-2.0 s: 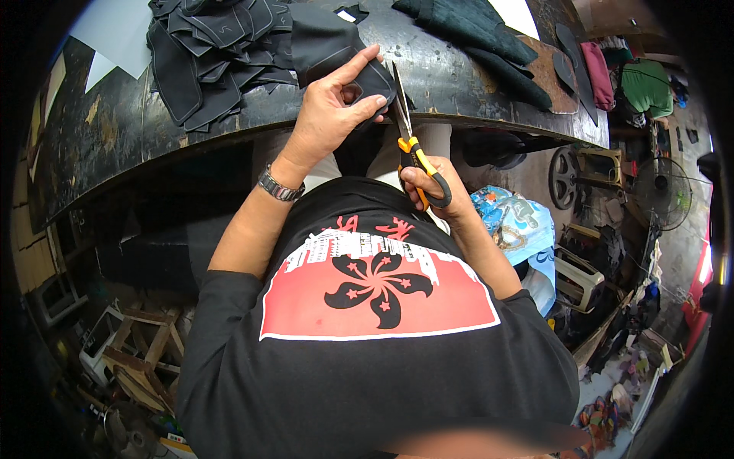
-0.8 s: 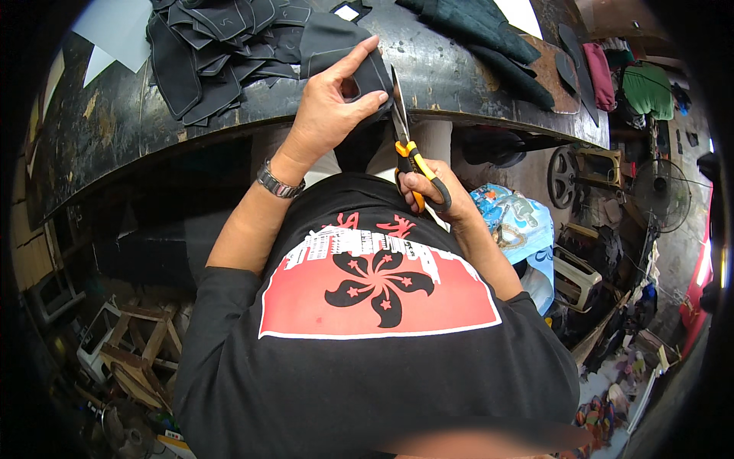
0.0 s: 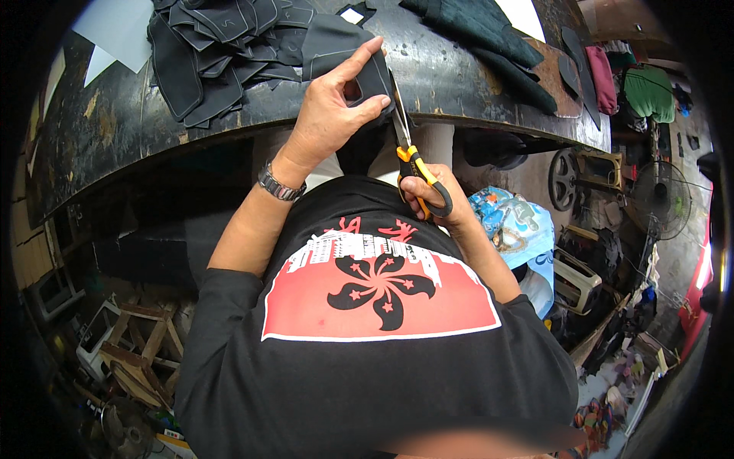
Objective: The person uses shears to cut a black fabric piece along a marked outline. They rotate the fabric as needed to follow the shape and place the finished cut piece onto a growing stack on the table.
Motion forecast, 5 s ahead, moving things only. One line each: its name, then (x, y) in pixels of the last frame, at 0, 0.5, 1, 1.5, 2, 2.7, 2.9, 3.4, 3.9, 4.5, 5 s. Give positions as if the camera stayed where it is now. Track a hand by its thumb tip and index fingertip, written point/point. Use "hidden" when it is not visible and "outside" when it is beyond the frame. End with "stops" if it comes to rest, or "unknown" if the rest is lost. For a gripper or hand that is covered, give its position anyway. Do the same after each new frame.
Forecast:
yellow and black shears: (407, 151) (407, 154) (404, 140) (405, 146) (404, 136) stops
black fabric piece with marked outline: (358, 61) (356, 61) (366, 81) (366, 84) (371, 83) (374, 87) (373, 89) (374, 91) (373, 90) (370, 93) (370, 101)
left hand: (385, 103)/(377, 45) (382, 101)/(372, 45) (389, 114)/(382, 48) (387, 100)/(375, 45) (392, 104)/(374, 49) (390, 111)/(379, 53) (386, 108)/(379, 51) (384, 116)/(379, 67) (374, 111)/(375, 69) (368, 114)/(376, 64) (360, 119)/(372, 84)
right hand: (400, 180)/(404, 189) (398, 183)/(405, 191) (400, 165)/(401, 180) (393, 171)/(405, 188) (395, 160)/(400, 176) (396, 158)/(400, 172) (396, 162)/(401, 176) (397, 159)/(400, 170) (397, 165)/(400, 176) (401, 170)/(405, 180) (406, 169)/(407, 180)

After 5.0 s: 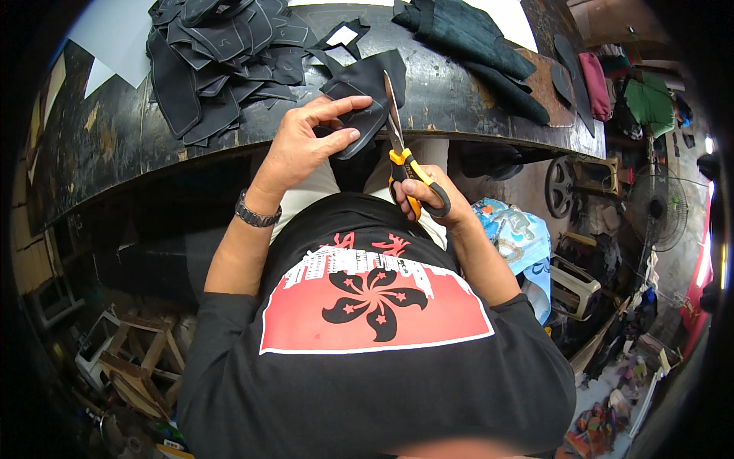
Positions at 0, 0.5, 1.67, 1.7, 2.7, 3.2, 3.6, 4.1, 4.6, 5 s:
yellow and black shears: (401, 155) (405, 168) (400, 167) (400, 163) (393, 150) (385, 142) (396, 159) (391, 165) (392, 170) (388, 172)
black fabric piece with marked outline: (364, 119) (355, 124) (355, 122) (355, 117) (354, 115) (351, 117) (335, 133) (335, 144) (333, 145) (330, 150)
left hand: (354, 137)/(365, 102) (346, 132)/(360, 104) (351, 124)/(356, 91) (351, 122)/(356, 90) (351, 122)/(353, 84) (350, 123)/(352, 89) (325, 131)/(345, 110) (319, 149)/(350, 130) (317, 149)/(348, 129) (317, 153)/(346, 134)
right hand: (400, 185)/(401, 196) (402, 198)/(411, 205) (392, 195)/(402, 202) (392, 194)/(403, 201) (385, 181)/(395, 191) (376, 172)/(394, 183) (395, 192)/(403, 192) (390, 197)/(402, 200) (391, 205)/(403, 206) (387, 206)/(402, 207)

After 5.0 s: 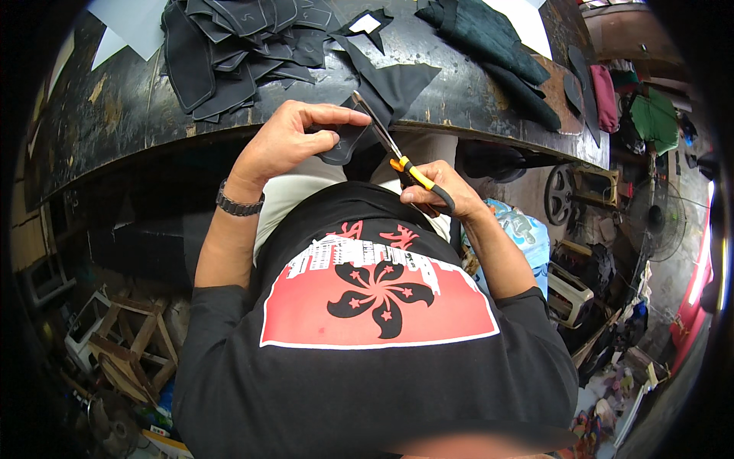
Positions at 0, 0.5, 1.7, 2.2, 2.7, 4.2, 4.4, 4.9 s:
yellow and black shears: (400, 163) (477, 43) (474, 35) stops
black fabric piece with marked outline: (346, 135) (349, 36) (315, 15) stops
small black scrap with white patch: (367, 24) (367, 24) (367, 24) (367, 24) (384, 23) hidden hidden hidden
left hand: (332, 138)/(363, 121) (307, 10)/(331, 9) outside (352, 41)/outside (402, 90)/(405, 37) (362, 162)/(371, 114) (381, 117)/(391, 95) (426, 53)/(424, 12)
right hand: (398, 197)/(412, 199) (448, 58)/(443, 67) (445, 43)/(445, 50) (444, 42)/(444, 49) (448, 41)/(444, 48) (443, 42)/(442, 47) stops

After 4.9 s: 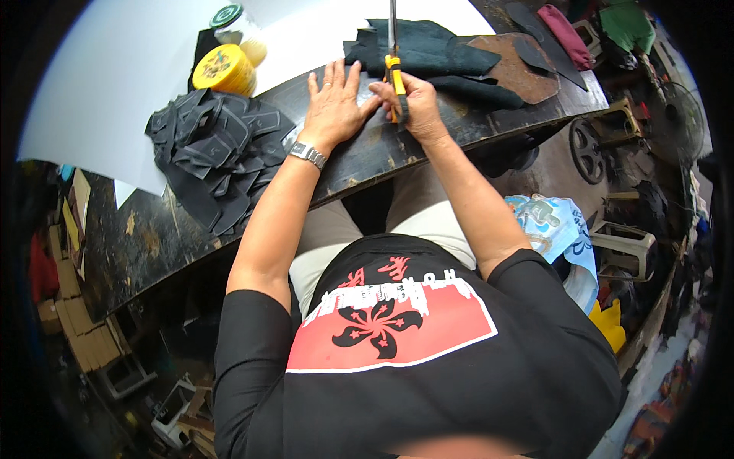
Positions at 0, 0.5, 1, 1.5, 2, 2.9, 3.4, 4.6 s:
yellow and black shears: (393, 62) (432, 52) (411, 30) (416, 28) (415, 30) (437, 28) (421, 30) (419, 30)
dark green suede sheet: (424, 55) (425, 51) (403, 32) (400, 33) stops
left hand: (375, 99)/(355, 63) (375, 63)/(363, 66) (361, 62)/(354, 59) (364, 72)/(369, 52) (380, 73)/(382, 60) (361, 49)/(362, 45) (382, 70)/(370, 55) (390, 77)/(383, 59)
right hand: (372, 87)/(375, 88) (402, 63)/(408, 77) (390, 45)/(401, 60) (393, 45)/(403, 58) (392, 46)/(403, 59) (412, 37)/(417, 49) (398, 45)/(404, 53) (398, 44)/(404, 53)

